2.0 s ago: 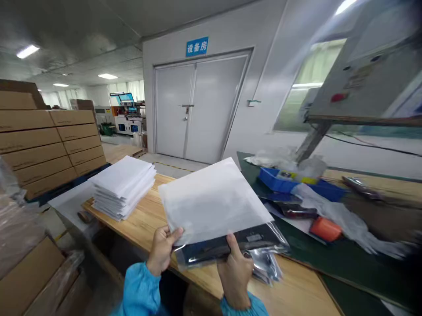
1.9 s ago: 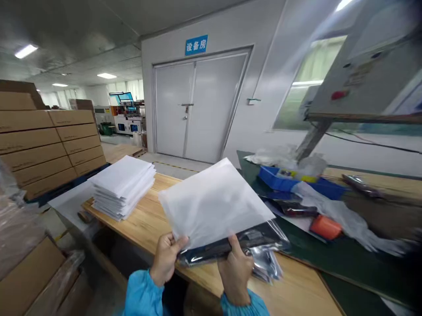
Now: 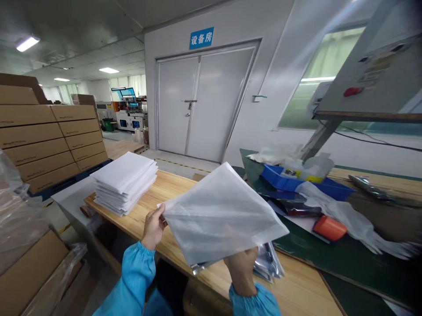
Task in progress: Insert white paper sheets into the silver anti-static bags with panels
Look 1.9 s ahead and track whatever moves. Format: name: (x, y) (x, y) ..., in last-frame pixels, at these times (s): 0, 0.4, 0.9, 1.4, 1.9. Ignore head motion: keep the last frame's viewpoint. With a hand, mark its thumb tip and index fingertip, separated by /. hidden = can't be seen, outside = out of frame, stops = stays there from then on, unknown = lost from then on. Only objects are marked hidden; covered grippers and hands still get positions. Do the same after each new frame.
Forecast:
white paper sleeve: (221, 218) (217, 221) (218, 225) (215, 229) (217, 229)
black panel in silver anti-static bag: (221, 224) (217, 226) (218, 229) stops
left hand: (166, 204)/(168, 208) (168, 214)/(170, 222) (158, 214)/(162, 222) (163, 217)/(166, 221) (184, 246)/(184, 247)
right hand: (224, 226)/(228, 225) (225, 227)/(231, 222) (226, 231)/(230, 228) (222, 235)/(225, 233) (226, 235)/(227, 234)

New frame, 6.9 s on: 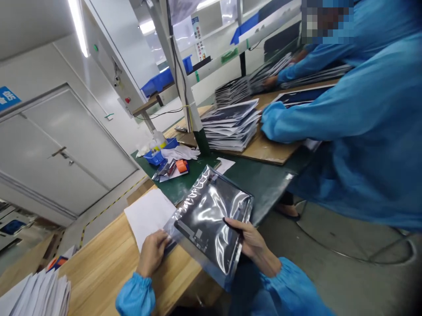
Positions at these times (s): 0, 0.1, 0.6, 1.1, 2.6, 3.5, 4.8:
white paper sleeve: (150, 215) (153, 219) (128, 277) (125, 273) (128, 282) outside (120, 252)
black panel in silver anti-static bag: (210, 221) (212, 219) (190, 259) (192, 297) (166, 284) (116, 303) (145, 260)
right hand: (222, 220)/(223, 216) (222, 219)/(224, 214) (199, 237)/(201, 235) (194, 264)/(197, 260) (159, 260)/(166, 258) (119, 308)/outside (145, 256)/(147, 251)

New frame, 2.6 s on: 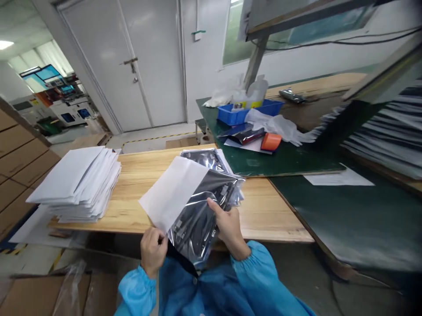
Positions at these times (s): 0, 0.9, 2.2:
white paper sleeve: (173, 192) (117, 177) (186, 168)
black panel in silver anti-static bag: (201, 215) (161, 198) (200, 189)
left hand: (161, 233)/(165, 241) (132, 172)/(134, 166) (161, 213)/(165, 210)
right hand: (206, 197)/(209, 200) (163, 203)/(161, 208) (199, 187)/(200, 184)

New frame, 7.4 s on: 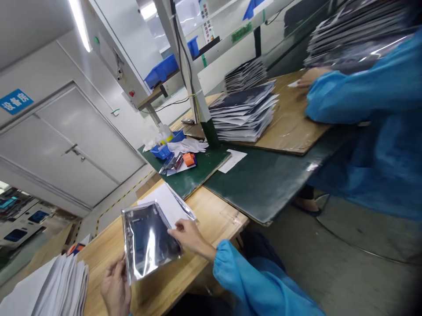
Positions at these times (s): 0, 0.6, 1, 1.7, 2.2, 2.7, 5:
white paper sleeve: (169, 205) (169, 205) (169, 205) (162, 210) (125, 266) (129, 271) (126, 276)
black panel in silver anti-static bag: (150, 240) (144, 257) (168, 243) (230, 200) (191, 271) (168, 315) outside
left hand: (125, 257)/(121, 258) (135, 283)/(138, 271) unknown
right hand: (171, 229)/(178, 231) (162, 263)/(169, 237) (184, 228)/(182, 231) (232, 196)/(237, 196) (199, 246)/(200, 242) (177, 292)/(178, 282) (175, 313)/(174, 310)

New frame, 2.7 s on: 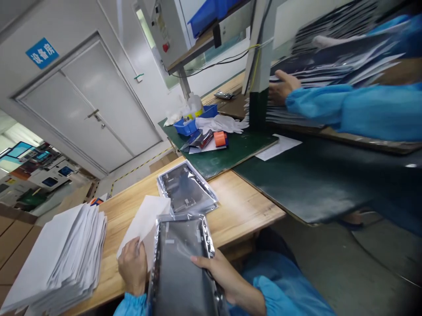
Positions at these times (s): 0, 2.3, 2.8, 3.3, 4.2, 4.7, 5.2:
white paper sleeve: (145, 228) (144, 232) (137, 235) (131, 238) (147, 229) (121, 226) (67, 250)
black panel in silver anti-static bag: (183, 272) (176, 287) (152, 283) (167, 267) (187, 245) (164, 228) (148, 238)
right hand: (191, 256)/(191, 248) (191, 273)/(186, 269) (177, 274)/(173, 270) unknown

